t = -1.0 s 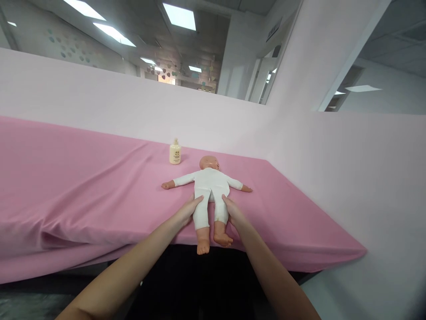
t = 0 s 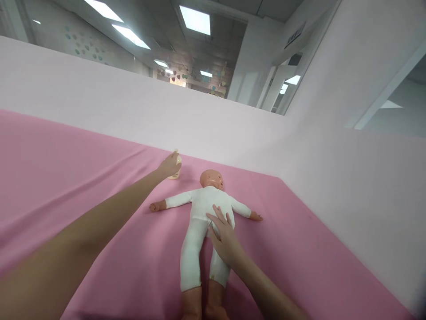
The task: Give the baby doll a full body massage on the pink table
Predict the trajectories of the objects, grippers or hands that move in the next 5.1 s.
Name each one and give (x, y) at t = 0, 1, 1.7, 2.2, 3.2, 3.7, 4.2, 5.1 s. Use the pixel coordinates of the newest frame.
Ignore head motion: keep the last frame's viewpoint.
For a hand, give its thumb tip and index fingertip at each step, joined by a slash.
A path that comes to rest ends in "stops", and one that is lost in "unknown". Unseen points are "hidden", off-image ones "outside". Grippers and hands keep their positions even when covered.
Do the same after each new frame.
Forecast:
left hand: (181, 163)/(181, 156) (218, 177)/(214, 169) (209, 173)/(212, 170) (209, 174)/(210, 168) (208, 174)/(205, 167) (209, 174)/(212, 168) (209, 174)/(205, 167) (207, 174)/(209, 168)
right hand: (210, 226)/(203, 215) (221, 174)/(217, 172) (214, 175)/(218, 171) (213, 175)/(219, 171) (213, 176)/(219, 172) (213, 176)/(212, 170) (214, 176)/(219, 173) (213, 176)/(217, 170)

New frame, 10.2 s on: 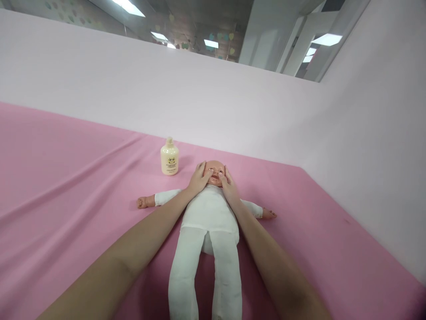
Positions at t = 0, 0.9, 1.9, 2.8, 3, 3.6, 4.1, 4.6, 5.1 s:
left hand: (210, 168)/(207, 160) (206, 165)/(208, 161) (210, 167)/(209, 161) (201, 167)/(207, 164) (205, 166)/(208, 162) (214, 172)/(209, 160) (209, 167)/(209, 160) (203, 164)/(207, 162) (206, 165)/(207, 162)

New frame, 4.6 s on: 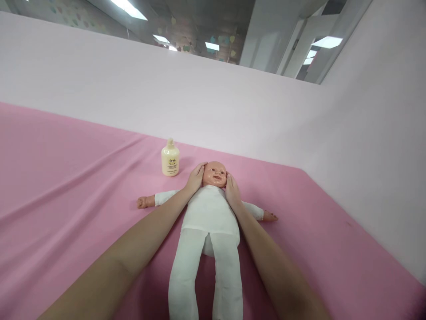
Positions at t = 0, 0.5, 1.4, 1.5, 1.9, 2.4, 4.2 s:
left hand: (204, 165)/(208, 163) (207, 166)/(207, 163) (216, 177)/(209, 162) (215, 175)/(209, 161) (213, 172)/(207, 161) (212, 172)/(208, 161) (202, 165)/(207, 163)

